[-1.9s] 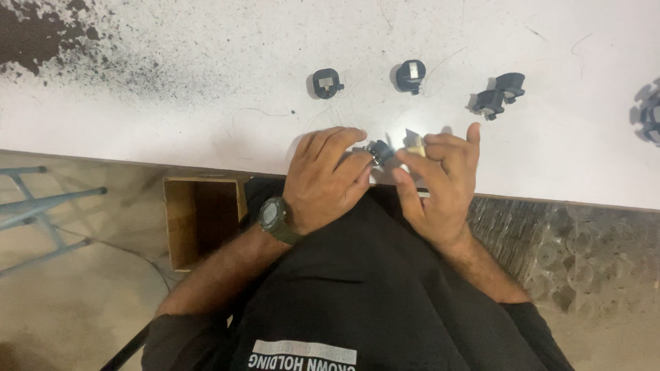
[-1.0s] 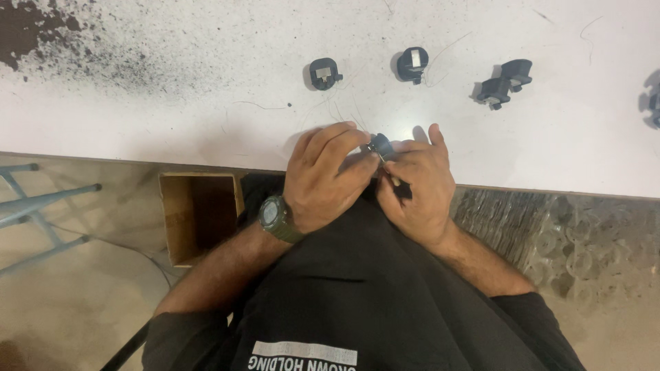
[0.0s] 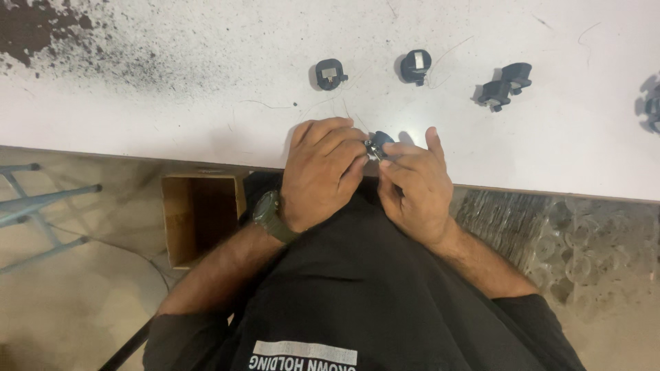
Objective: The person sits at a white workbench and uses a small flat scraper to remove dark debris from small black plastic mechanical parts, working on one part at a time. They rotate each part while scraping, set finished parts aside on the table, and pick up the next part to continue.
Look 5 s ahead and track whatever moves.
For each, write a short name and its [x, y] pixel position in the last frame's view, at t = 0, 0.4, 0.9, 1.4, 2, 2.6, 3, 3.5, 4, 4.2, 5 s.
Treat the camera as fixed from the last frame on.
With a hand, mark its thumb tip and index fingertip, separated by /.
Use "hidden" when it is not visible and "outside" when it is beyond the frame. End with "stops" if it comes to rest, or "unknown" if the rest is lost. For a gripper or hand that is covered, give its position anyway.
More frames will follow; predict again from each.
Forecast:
small flat scraper blade: [381, 160] [406, 120] [400, 129] [401, 130] [404, 183] [492, 133] [440, 117] [413, 120] [416, 123] [423, 153] [401, 175]
small black plastic bobbin: [379, 144] [381, 142] [383, 144] [382, 150] [391, 151] [501, 101] stops
small black plastic bobbin: [416, 66] [416, 66] [416, 66] [416, 66] [416, 66] [416, 63] [392, 138] [391, 137] [393, 139] stops
left hand: [361, 158]/[363, 149] [366, 147]/[364, 132] [361, 160]/[365, 150] [360, 155]/[353, 154] [376, 163]/[368, 158] [418, 92]/[404, 61] [384, 132]/[389, 128] [367, 187]/[386, 164] [372, 159]/[380, 140] [375, 161]/[380, 145] [381, 159]/[380, 154]
right hand: [385, 169]/[385, 168] [385, 162]/[396, 135] [379, 164]/[391, 143] [382, 167]/[392, 145] [394, 177]/[403, 171] [477, 142]/[486, 132] [405, 163]/[420, 129] [389, 153]/[405, 133] [388, 158]/[406, 139] [402, 166]/[412, 156] [394, 168]/[399, 162]

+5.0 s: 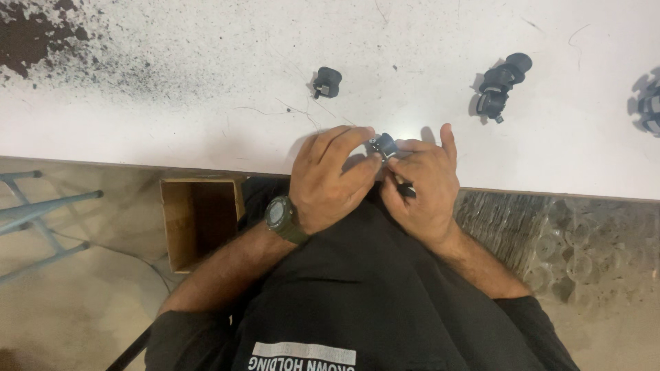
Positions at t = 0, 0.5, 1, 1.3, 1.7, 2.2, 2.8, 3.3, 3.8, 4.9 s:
small flat scraper blade: [397, 177] [387, 177] [389, 160] [411, 124] [401, 130] [399, 129] [398, 181] [456, 131] [404, 126] [397, 175]
small black plastic bobbin: [384, 146] [381, 145] [380, 142] [385, 140] [379, 145] [377, 148] [383, 150] [493, 54] stops
small black plastic bobbin: [327, 81] [327, 81] [327, 81] [327, 81] [327, 81] [327, 81] [327, 81] [325, 80] [386, 142] [378, 145]
left hand: [376, 162]/[375, 157] [366, 157]/[364, 152] [358, 154]/[355, 142] [368, 146]/[368, 134] [360, 156]/[359, 149] [360, 154]/[354, 150] [369, 161]/[359, 157] [321, 97]/[318, 59] [371, 155]/[379, 140] [353, 160]/[350, 156]
right hand: [390, 170]/[394, 164] [388, 175]/[392, 173] [395, 168]/[390, 163] [388, 164]/[399, 137] [379, 162]/[392, 141] [383, 164]/[394, 143] [391, 176]/[395, 172] [448, 148]/[447, 142] [383, 161]/[395, 135] [390, 170]/[395, 165]

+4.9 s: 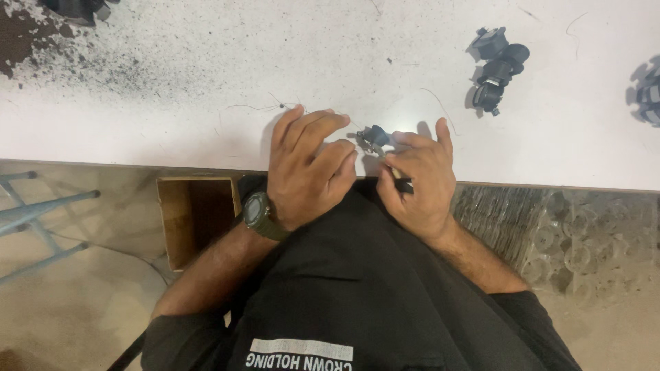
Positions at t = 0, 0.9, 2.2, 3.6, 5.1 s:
small flat scraper blade: [393, 170] [392, 169] [389, 170] [403, 118] [393, 177]
left hand: [348, 155]/[345, 151] [361, 157]/[365, 149] [363, 159]/[364, 155] [349, 147]/[349, 123] [363, 158]/[353, 153]
right hand: [386, 165]/[391, 160] [384, 163]/[389, 156] [379, 162]/[386, 156] [385, 156]/[392, 133] [384, 171]/[391, 165]

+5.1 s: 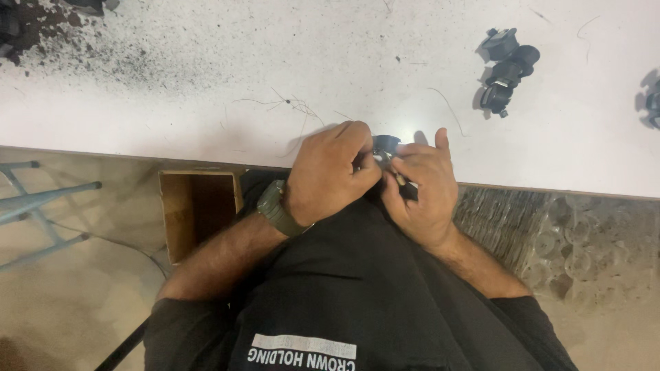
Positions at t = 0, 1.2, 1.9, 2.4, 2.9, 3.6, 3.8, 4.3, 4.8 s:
small flat scraper blade: [398, 176] [318, 112] [445, 98] [436, 131] [394, 146] [394, 166] stops
round black toothed stator: [88, 3] [88, 3] [312, 61] [377, 153] [365, 143] stops
left hand: [368, 156]/[359, 152] [122, 54]/[39, 15] [337, 97]/outside [401, 191]/[416, 150] [362, 152]/[357, 138] [362, 150]/[361, 137] [360, 154]/[359, 146] [364, 151]/[358, 145] [364, 147]/[362, 142]
right hand: [389, 170]/[396, 165] [329, 126]/[322, 101] [443, 110]/[447, 104] [433, 145]/[452, 126] [391, 151]/[401, 136] [384, 161]/[392, 151] [383, 161]/[390, 149] [385, 161]/[393, 151] [388, 160]/[392, 152]

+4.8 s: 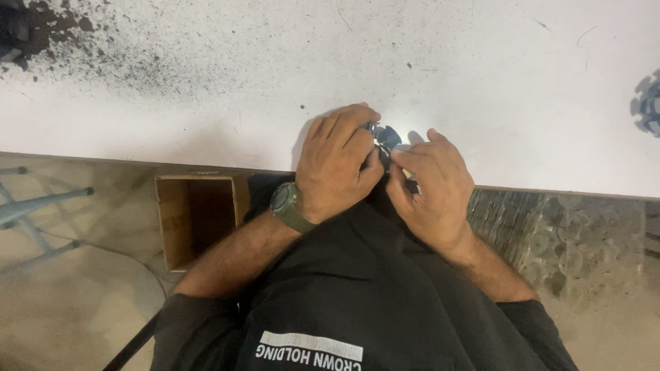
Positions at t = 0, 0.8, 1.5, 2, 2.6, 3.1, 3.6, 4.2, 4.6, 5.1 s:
small flat scraper blade: [402, 170] [407, 149] [401, 143] [393, 164] [388, 150] [510, 87] [493, 102] [452, 136] [395, 149] [395, 154]
round black toothed stator: [375, 147] [372, 150] [372, 152] [373, 153] [375, 151] [522, 51] stops
round black toothed stator: [8, 31] [8, 31] [8, 31] [8, 31] [8, 31] [8, 31] [151, 46] [370, 134] [367, 138] [364, 135]
left hand: [369, 151]/[367, 146] [363, 146]/[359, 132] [363, 148]/[370, 132] [356, 144]/[356, 133] [361, 154]/[364, 139] [80, 14]/outside [206, 72]/outside [383, 179]/[400, 137] [361, 141]/[358, 130] [366, 147]/[364, 136]
right hand: [394, 164]/[398, 156] [397, 147]/[404, 141] [393, 145]/[400, 137] [383, 160]/[389, 154] [387, 156]/[391, 151] [500, 102]/[513, 101] [488, 113]/[507, 107] [450, 141]/[470, 131] [388, 152]/[398, 142] [388, 152]/[394, 140]

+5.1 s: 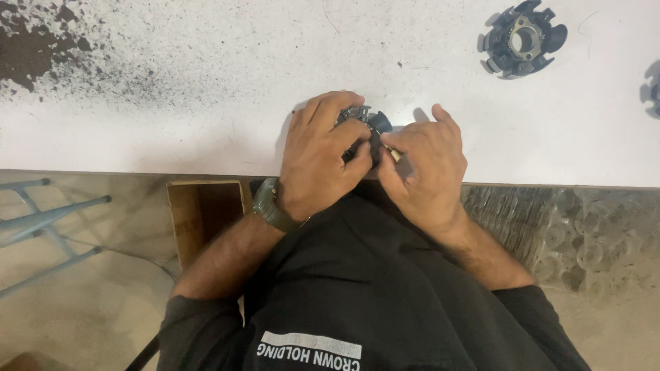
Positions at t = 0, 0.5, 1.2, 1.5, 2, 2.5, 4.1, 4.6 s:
small flat scraper blade: [393, 153] [397, 152] [410, 136] [402, 141] [399, 142] [396, 147] [548, 72] [530, 88]
round black toothed stator: [361, 135] [365, 135] [360, 138] [368, 137] [362, 143] [363, 145] [485, 53] [485, 53]
left hand: [363, 147]/[361, 136] [362, 136]/[357, 129] [346, 128]/[334, 110] [361, 136]/[352, 120] [360, 128]/[359, 114] [360, 133]/[360, 123] unknown
right hand: [387, 151]/[391, 139] [388, 150]/[394, 139] [403, 139]/[411, 130] [395, 139]/[401, 130] [389, 140]/[396, 131] [387, 144]/[392, 135] [549, 88]/[566, 80] [527, 95]/[554, 89]

